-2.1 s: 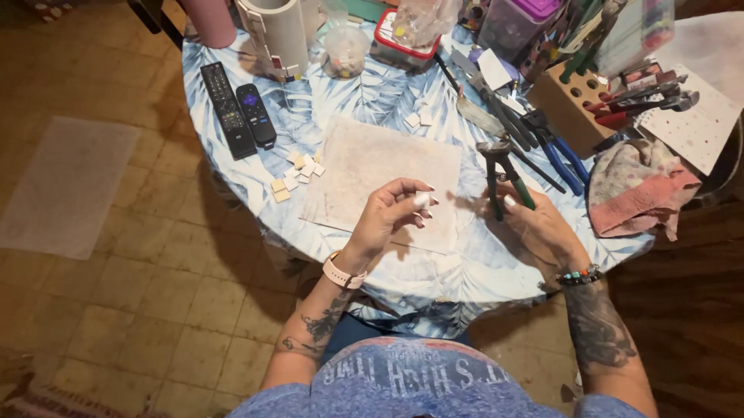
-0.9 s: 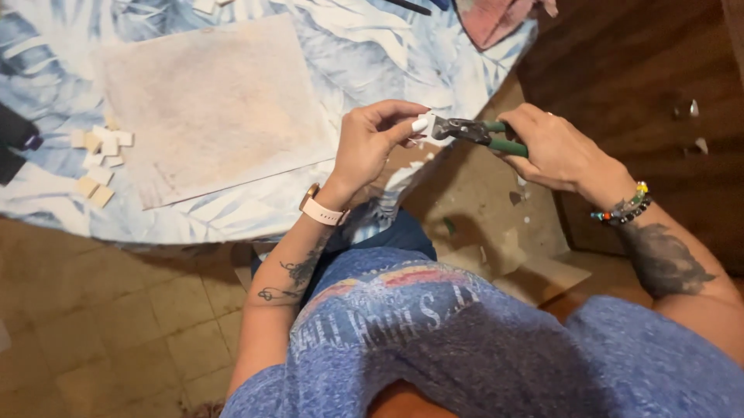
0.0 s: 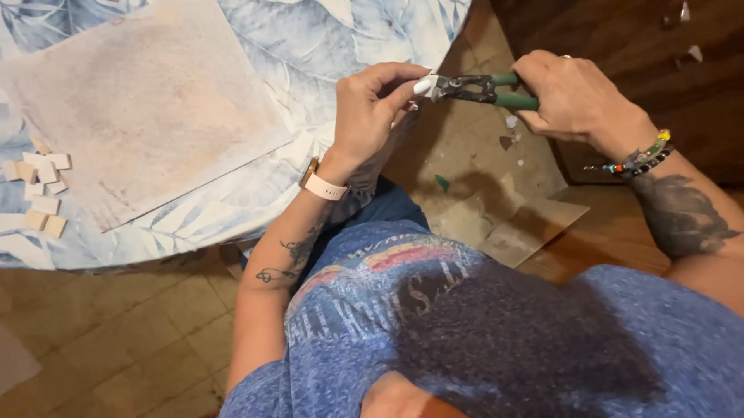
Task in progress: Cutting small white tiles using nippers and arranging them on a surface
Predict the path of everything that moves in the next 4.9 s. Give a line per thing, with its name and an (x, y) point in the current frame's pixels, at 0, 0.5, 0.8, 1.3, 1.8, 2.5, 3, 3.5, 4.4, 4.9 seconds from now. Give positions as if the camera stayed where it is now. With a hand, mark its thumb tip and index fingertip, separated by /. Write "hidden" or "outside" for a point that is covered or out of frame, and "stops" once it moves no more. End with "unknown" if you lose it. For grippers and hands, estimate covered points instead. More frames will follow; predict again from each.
left hand: (419, 81)/(425, 74) (432, 83)/(437, 76) (430, 83)/(436, 71) (427, 83)/(432, 68) (426, 86)/(431, 70) (434, 83)/(437, 71) (433, 83)/(437, 69) (435, 84)/(438, 71) stops
right hand: (518, 107)/(528, 85) (532, 106)/(542, 85) (516, 106)/(519, 77) (518, 105)/(514, 66) (515, 108)/(525, 85) (514, 107)/(532, 88) (510, 112)/(509, 77) (514, 113)/(511, 87) (513, 113)/(508, 77) (514, 111)/(509, 78)

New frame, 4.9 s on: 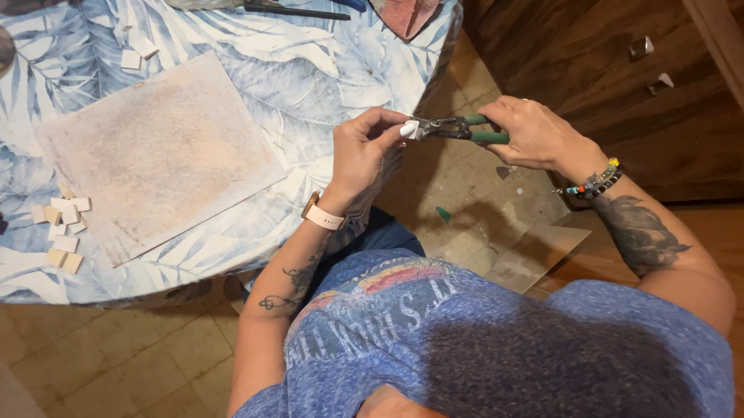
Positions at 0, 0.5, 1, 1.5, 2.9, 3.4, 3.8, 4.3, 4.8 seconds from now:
green-handled tile nippers: (462, 128) (461, 128) (462, 127) (463, 128) (472, 117) (472, 112) (402, 61) (371, 56) (364, 75)
small white tile: (412, 129) (412, 129) (412, 131) (413, 132) (408, 122) (414, 146) (304, 142) (189, 106) (81, 72)
left hand: (409, 127)/(408, 116) (408, 128)/(408, 117) (409, 128)/(408, 119) (411, 129)/(409, 118) (389, 111)/(402, 112) (417, 150)/(418, 134) (300, 147)/(311, 129) (98, 58)/(88, 31) outside
right hand: (485, 144)/(479, 116) (483, 144)/(481, 117) (486, 144)/(479, 117) (483, 145)/(477, 115) (487, 139)/(485, 119) (473, 138)/(476, 119) (392, 79)/(365, 86) (356, 79)/(340, 83) (346, 95)/(339, 95)

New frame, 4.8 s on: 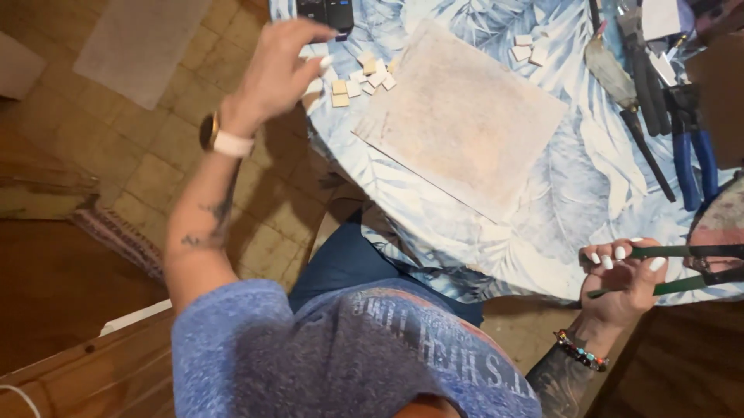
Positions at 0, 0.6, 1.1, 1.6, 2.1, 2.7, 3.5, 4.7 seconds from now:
small white tile with beige back: (339, 87) (340, 87) (364, 102) (362, 101) (367, 96) (500, 50) (523, 41) (523, 41)
left hand: (319, 58)/(335, 37) (338, 88)/(335, 76) (345, 88)/(364, 84) (371, 106)/(364, 96) (363, 78)/(373, 88) (504, 51)/(511, 50) (328, 112)/(319, 88) (350, 115)/(356, 100)

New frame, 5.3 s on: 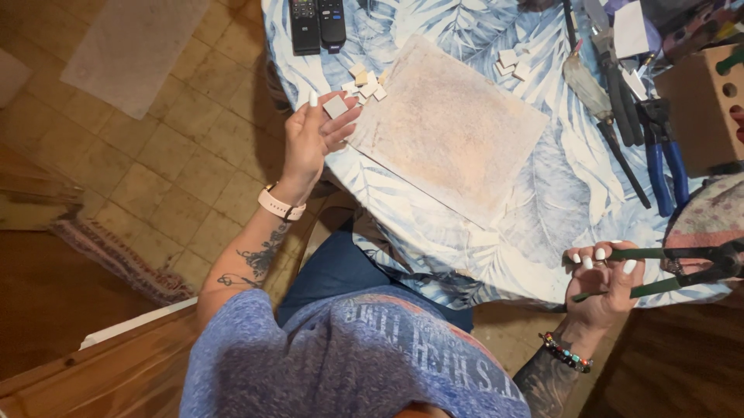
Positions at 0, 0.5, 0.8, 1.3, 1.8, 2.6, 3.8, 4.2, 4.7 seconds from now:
green-handled tile nippers: (665, 268) (669, 271) (671, 279) (675, 339) (659, 351) (645, 363) (655, 376) (657, 377) (648, 375)
small white tile with beige back: (335, 107) (359, 129) (380, 123) (581, 242) (631, 296) (631, 320) (637, 333) (634, 334) (631, 334)
left hand: (317, 98)/(339, 93) (367, 135)/(371, 119) (381, 130)/(377, 115) (583, 246)/(600, 234) (636, 302)/(654, 286) (647, 324)/(663, 315) (645, 336)/(661, 330) stops
right hand: (623, 260)/(617, 249) (623, 261)/(619, 251) (625, 265)/(623, 255) (645, 347)/(647, 346) (666, 394)/(686, 363) (649, 399)/(674, 377) (663, 413)/(683, 400) (667, 413)/(683, 391) (658, 414)/(671, 398)

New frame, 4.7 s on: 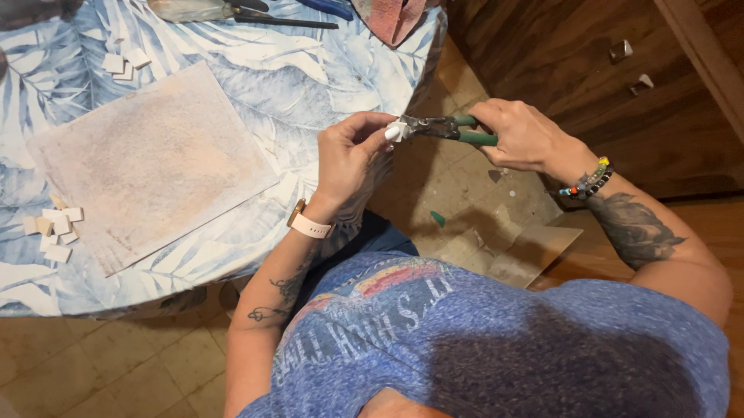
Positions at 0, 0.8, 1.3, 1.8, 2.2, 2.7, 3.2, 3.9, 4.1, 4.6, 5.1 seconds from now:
green-handled tile nippers: (449, 129) (452, 129) (450, 131) (452, 134) (452, 135) (456, 138) (452, 140) (452, 141) (453, 141) (455, 143) (454, 134)
right hand: (477, 142)/(472, 123) (473, 142)/(471, 120) (469, 143)/(465, 116) (466, 141)/(462, 121) (468, 144)/(464, 127) (473, 148)/(468, 130) (473, 153)/(464, 125) (471, 151)/(461, 127) (469, 151)/(461, 127) (471, 146)/(474, 138) (471, 144)/(468, 125)

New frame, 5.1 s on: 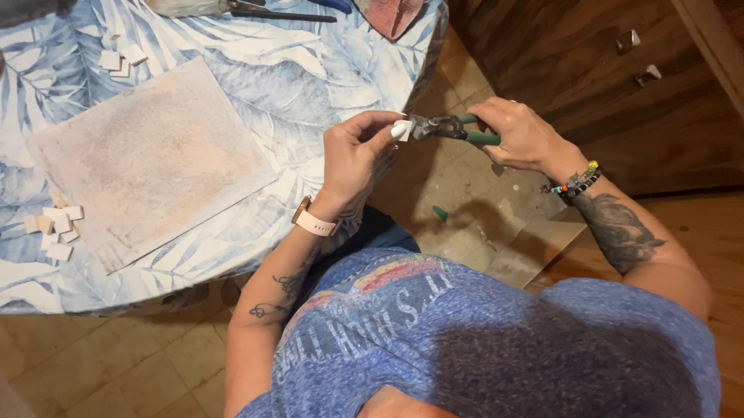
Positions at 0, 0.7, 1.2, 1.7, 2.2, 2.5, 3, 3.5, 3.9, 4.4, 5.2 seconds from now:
green-handled tile nippers: (456, 128) (384, 47) (395, 48) (369, 59) (387, 54) (382, 54) (402, 45) (406, 118) (427, 131) (425, 134) (433, 133)
small white tile with beige back: (403, 130) (135, 109) (122, 83) (111, 61) stops
small white tile: (59, 252) (59, 252) (59, 252) (59, 252) (57, 263) (42, 268) (145, 226) (310, 136) (371, 127) (372, 132) (382, 135)
left hand: (400, 127)/(400, 114) (88, 118)/(100, 107) outside (41, 288)/outside (31, 277)/outside (3, 288)/outside (111, 243)/(104, 248) (304, 142)/(298, 125) (361, 129)/(359, 114) (356, 134)/(354, 120) (364, 138)/(364, 125)
right hand: (473, 138)/(470, 119) (363, 69)/(357, 63) (373, 70)/(365, 77) (347, 77)/(348, 70) (364, 73)/(364, 48) (357, 73)/(356, 64) (377, 63)/(378, 57) (414, 134)/(405, 115) (450, 146)/(442, 117) (446, 146)/(442, 118) (458, 140)/(457, 121)

